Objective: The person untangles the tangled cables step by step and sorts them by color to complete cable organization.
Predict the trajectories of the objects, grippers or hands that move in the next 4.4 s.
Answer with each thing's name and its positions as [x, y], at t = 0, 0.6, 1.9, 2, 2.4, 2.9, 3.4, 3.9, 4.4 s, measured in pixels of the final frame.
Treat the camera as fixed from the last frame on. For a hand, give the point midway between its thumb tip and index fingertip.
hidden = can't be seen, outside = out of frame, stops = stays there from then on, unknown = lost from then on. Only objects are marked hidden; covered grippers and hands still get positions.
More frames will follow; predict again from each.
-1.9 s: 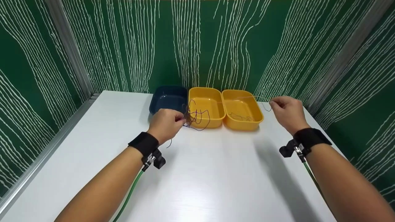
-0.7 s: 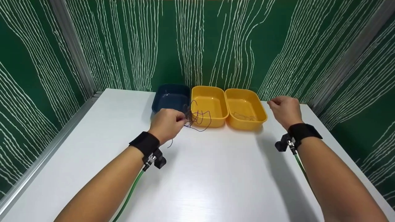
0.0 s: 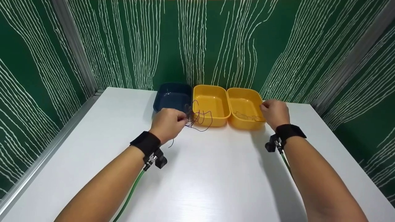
tangled bundle of thin cables: [197, 118] [196, 119] [198, 120] [198, 120] [200, 122] [203, 124] [209, 126] [210, 128] [211, 130]
thin gray cable: [253, 108] [242, 113] stops
left hand: [196, 120] [195, 121] [197, 122] [197, 122] [199, 124] [203, 126] [208, 128] [211, 130] [212, 131]
right hand: [268, 104] [259, 112] [262, 107] [263, 108] [260, 115] [250, 122] [242, 121] [232, 123] [229, 129]

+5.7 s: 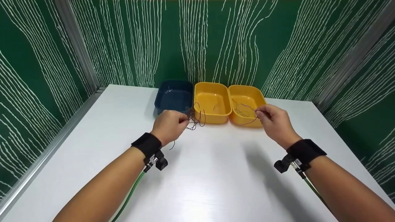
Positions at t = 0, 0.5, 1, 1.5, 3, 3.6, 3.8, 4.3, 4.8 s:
thin dark cable: [239, 115] [239, 114] [237, 105] [230, 101] [212, 112] [207, 109] stops
right hand: [263, 112] [263, 103] [259, 96] [252, 91] [230, 102] [238, 92] [239, 91] [251, 100] [250, 113]

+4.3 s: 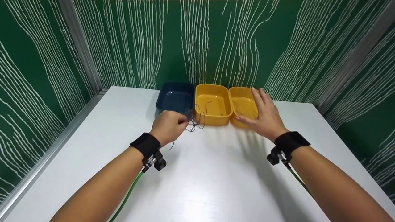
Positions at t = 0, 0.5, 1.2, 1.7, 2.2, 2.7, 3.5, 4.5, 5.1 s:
tangled bundle of thin cables: [195, 120] [201, 122] [214, 128] [216, 131] [218, 130] [219, 130] [219, 130] [218, 127] [212, 119]
left hand: [197, 123] [203, 125] [216, 132] [220, 134] [220, 133] [222, 131] [217, 115] [219, 130] [212, 124]
right hand: [251, 102] [250, 114] [230, 120] [222, 126] [223, 132] [225, 130] [230, 127] [226, 126] [232, 126]

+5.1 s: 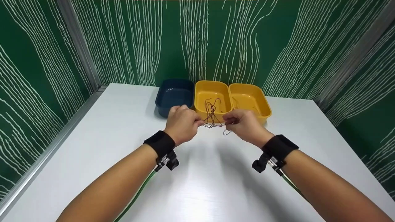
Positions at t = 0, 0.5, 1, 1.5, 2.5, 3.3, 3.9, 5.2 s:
tangled bundle of thin cables: [212, 116] [203, 113] [201, 110] [192, 104] [193, 109] [191, 110] stops
thin dark cable: [222, 125] [221, 121] [222, 119] [229, 113] [246, 99] [226, 96] [221, 100] [219, 108]
left hand: [211, 121] [205, 118] [203, 115] [196, 110] [194, 114] [192, 115] stops
right hand: [232, 123] [238, 123] [241, 122] [255, 117] [254, 102] [237, 100] [230, 102] [235, 100]

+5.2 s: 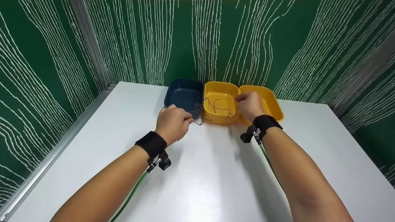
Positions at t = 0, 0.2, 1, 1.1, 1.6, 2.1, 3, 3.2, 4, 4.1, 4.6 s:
tangled bundle of thin cables: [200, 114] [200, 115] [201, 115] [201, 115] [203, 115] [207, 116] [217, 118] [220, 119] [228, 123] stops
thin dark cable: [230, 110] [231, 108] [221, 107] stops
left hand: [201, 119] [201, 118] [202, 119] [202, 119] [203, 120] [207, 121] [218, 125] [221, 126] [229, 130] [229, 131] [226, 128]
right hand: [247, 102] [247, 99] [240, 93] [241, 93] unknown

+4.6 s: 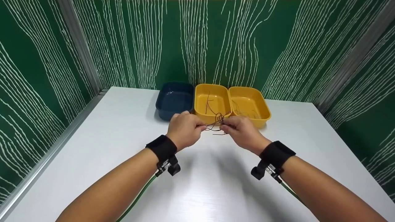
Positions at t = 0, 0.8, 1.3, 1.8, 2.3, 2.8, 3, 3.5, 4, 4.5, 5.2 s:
tangled bundle of thin cables: [216, 123] [214, 125] [213, 125] [212, 126] [212, 126] [209, 128] [207, 127] [208, 125] [208, 129] stops
left hand: [214, 127] [210, 126] [211, 127] [211, 129] [210, 129] [206, 126] [204, 125] [202, 124] [203, 126] [201, 130] [202, 132]
right hand: [227, 127] [230, 126] [227, 127] [225, 119] [227, 119] [232, 122] [233, 123] [237, 124] [236, 128] [224, 122] [226, 128]

